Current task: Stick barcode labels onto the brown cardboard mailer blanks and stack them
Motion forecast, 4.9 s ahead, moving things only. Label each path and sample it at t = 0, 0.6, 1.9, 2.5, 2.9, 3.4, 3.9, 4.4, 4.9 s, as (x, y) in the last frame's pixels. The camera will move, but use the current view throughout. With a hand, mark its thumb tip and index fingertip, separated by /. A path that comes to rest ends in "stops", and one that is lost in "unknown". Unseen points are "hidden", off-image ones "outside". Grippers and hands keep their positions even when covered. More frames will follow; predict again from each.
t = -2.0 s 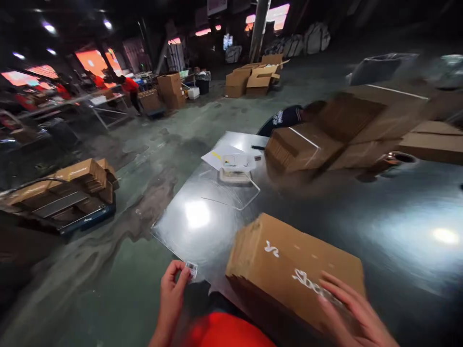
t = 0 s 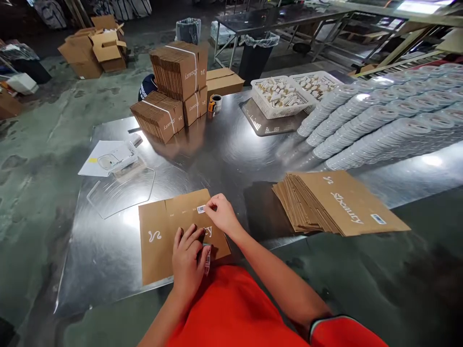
strip of barcode labels: (207, 258) (207, 258) (202, 270) (209, 264) (204, 259) (207, 258) (207, 258) (174, 264) (190, 276)
brown cardboard mailer blank: (182, 235) (182, 235) (246, 207) (256, 211) stops
brown cardboard mailer blank: hidden hidden (183, 233) (183, 233) (183, 233) (183, 233) (183, 233) (184, 231) (257, 182)
small barcode label: (201, 209) (201, 208) (260, 217) (258, 215) (258, 215) (258, 215) (258, 215) (258, 215) hidden
small barcode label: hidden hidden (196, 252) (203, 251) (208, 214) (201, 208) (201, 209) (203, 207) (283, 194)
left hand: (205, 246)/(205, 252) (205, 244)/(206, 251) (190, 251)/(195, 263) (204, 252)/(205, 255) (200, 250)/(201, 268) (205, 247)/(209, 246) (205, 248)/(209, 244) (162, 245)/(164, 260) (175, 266)/(183, 272)
right hand: (207, 207)/(207, 212) (206, 204)/(209, 203) (251, 215)/(259, 217) (208, 250)/(207, 249) (213, 214)/(213, 219) (206, 205)/(206, 210) (200, 206)/(208, 203) (208, 214)/(211, 206) (273, 202)/(287, 201)

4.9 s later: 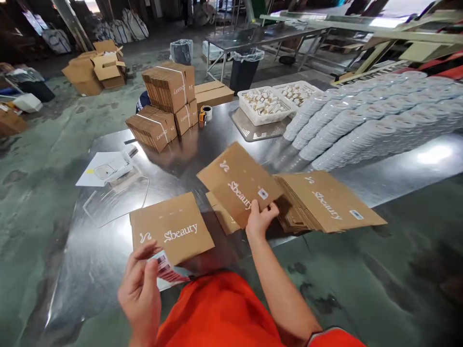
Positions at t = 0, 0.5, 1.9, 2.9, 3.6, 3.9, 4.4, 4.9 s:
strip of barcode labels: (168, 270) (189, 263) (184, 256) (159, 265) (185, 263) (186, 264) (184, 261) (182, 259)
brown cardboard mailer blank: (239, 184) (231, 206) (231, 206) (231, 206) hidden hidden hidden hidden
brown cardboard mailer blank: (171, 231) (171, 231) (171, 231) (169, 232) (231, 204) stops
small barcode label: (263, 194) (244, 215) (244, 215) (244, 215) hidden hidden hidden hidden
small barcode label: hidden (183, 249) (189, 212) (188, 208) (244, 212) stops
small barcode label: hidden hidden hidden hidden (180, 249) (180, 248) (179, 244) (188, 211)
left hand: (153, 260)/(161, 267) (183, 249)/(189, 256) (180, 244)/(181, 260) (147, 248)/(151, 256) (175, 250)/(181, 260) (175, 251)/(178, 244) (178, 249)/(178, 266) (177, 243)/(176, 262)
right hand: (254, 202)/(267, 200) (188, 251)/(186, 241) (191, 207)/(191, 211) (190, 223)/(195, 210) (217, 221)/(217, 218) (182, 250)/(181, 244) (184, 240)/(186, 245) (191, 210)/(192, 214)

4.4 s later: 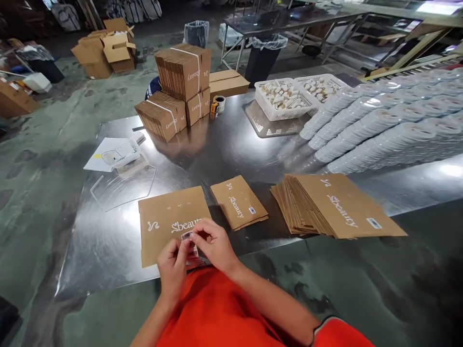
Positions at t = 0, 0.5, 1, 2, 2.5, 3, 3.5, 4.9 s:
strip of barcode labels: (192, 253) (188, 250) (188, 251) (192, 256) (195, 258) (194, 260) (186, 256) (170, 256)
brown cardboard mailer blank: (176, 224) (176, 224) (176, 224) (199, 196) (241, 201) stops
small barcode label: (187, 235) (196, 203) (196, 204) (235, 187) (253, 209) stops
small barcode label: hidden hidden hidden hidden (191, 245) (187, 244) (196, 204) (197, 201)
right hand: (193, 232)/(195, 237) (199, 203)/(200, 207) (197, 203)/(200, 208) (232, 201)/(244, 190) (208, 229)/(207, 222) (190, 244)/(190, 243) (201, 203)/(201, 208) (198, 212)/(205, 200)

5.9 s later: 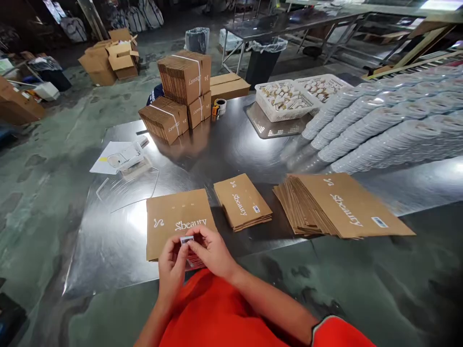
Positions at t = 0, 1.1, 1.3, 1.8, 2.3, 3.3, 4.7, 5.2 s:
strip of barcode labels: (192, 254) (185, 251) (185, 251) (185, 251) (170, 253) (192, 254) (186, 253) (184, 254)
brown cardboard mailer blank: (181, 223) (181, 223) (181, 223) (181, 223) (179, 218) (243, 199) stops
small barcode label: (187, 239) (199, 206) (198, 206) (198, 205) (199, 201) (257, 208) stops
small barcode label: hidden hidden hidden hidden hidden (185, 238) (197, 207) (197, 207)
left hand: (184, 242)/(186, 239) (180, 235)/(184, 235) (180, 235)/(184, 235) (180, 236)/(184, 237) (158, 238)/(162, 245) (187, 241)/(188, 247) (183, 236)/(187, 238) (178, 238)/(182, 239)
right hand: (187, 243)/(186, 239) (202, 203)/(201, 208) (202, 203)/(201, 207) (202, 203)/(207, 199) (202, 213)/(211, 197) (191, 238)/(187, 235) (196, 205)/(200, 209) (210, 205)/(210, 201)

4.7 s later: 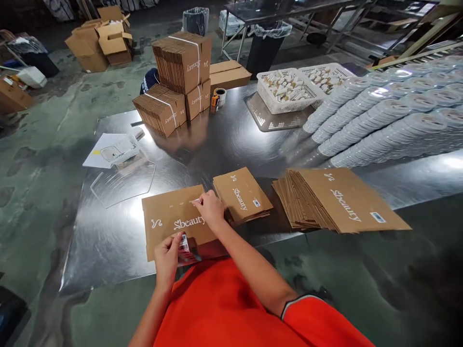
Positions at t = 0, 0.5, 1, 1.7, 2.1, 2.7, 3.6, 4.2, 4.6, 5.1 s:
strip of barcode labels: (185, 250) (183, 252) (163, 253) (193, 251) (191, 252) (185, 249) (184, 246) (166, 249) (166, 254) (192, 250)
brown cardboard mailer blank: (179, 221) (180, 221) (176, 215) (246, 192) (246, 192) (246, 192) (246, 192) (246, 192) (246, 192) hidden
brown cardboard mailer blank: hidden hidden hidden (180, 220) (180, 220) (180, 220) (180, 220) (181, 218) (207, 184) (249, 193)
small barcode label: (196, 202) (196, 203) (200, 198) (259, 202) (259, 202) (259, 202) (259, 202) (259, 202) hidden hidden
small barcode label: hidden hidden hidden (188, 236) (185, 237) (200, 202) (197, 202) (198, 200) (241, 179) (260, 202)
left hand: (182, 233)/(185, 235) (176, 235)/(180, 236) (147, 238)/(152, 240) (185, 236)/(189, 246) (184, 238)/(185, 243) (179, 232)/(182, 242) (178, 230)/(181, 241) (158, 233)/(159, 246) (149, 243)/(154, 252) (182, 237)/(187, 246)
right hand: (195, 200)/(199, 205) (209, 200)/(209, 196) (204, 214)/(211, 197) (192, 243)/(191, 233) (190, 239)/(190, 238) (203, 201)/(203, 205) (196, 201)/(202, 204) (206, 209)/(208, 202) (237, 198)/(250, 187) (201, 235)/(199, 225)

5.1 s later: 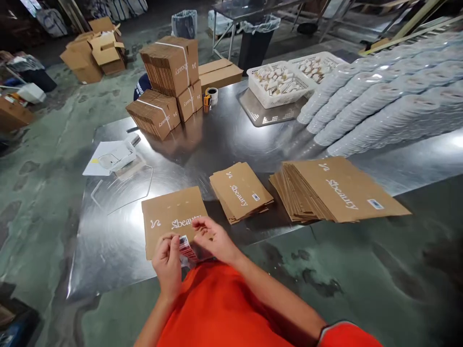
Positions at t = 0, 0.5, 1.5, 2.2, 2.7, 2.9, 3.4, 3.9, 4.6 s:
strip of barcode labels: (187, 250) (187, 253) (180, 248) (180, 247) (165, 251) (163, 251) (185, 252) (187, 254) (182, 248)
brown cardboard mailer blank: (176, 221) (176, 221) (176, 221) (176, 221) (174, 221) (180, 209) (239, 187) stops
small barcode label: (183, 240) (180, 239) (193, 203) (192, 203) (192, 202) (211, 192) (253, 194) stops
small barcode label: hidden hidden hidden hidden hidden hidden (182, 241) (181, 239) (195, 204)
left hand: (176, 237)/(182, 246) (179, 240)/(182, 247) (173, 232)/(170, 250) (175, 232)/(170, 250) (154, 235)/(157, 242) (147, 241)/(152, 252) (174, 239)/(180, 248) (180, 243)/(180, 245) (178, 234)/(182, 243)
right hand: (195, 234)/(194, 224) (182, 240)/(184, 240) (197, 201)/(196, 205) (196, 200)/(201, 196) (196, 216)/(200, 207) (214, 203)/(223, 195) (226, 211)/(227, 207) (183, 240)/(184, 236) (196, 199)/(198, 205)

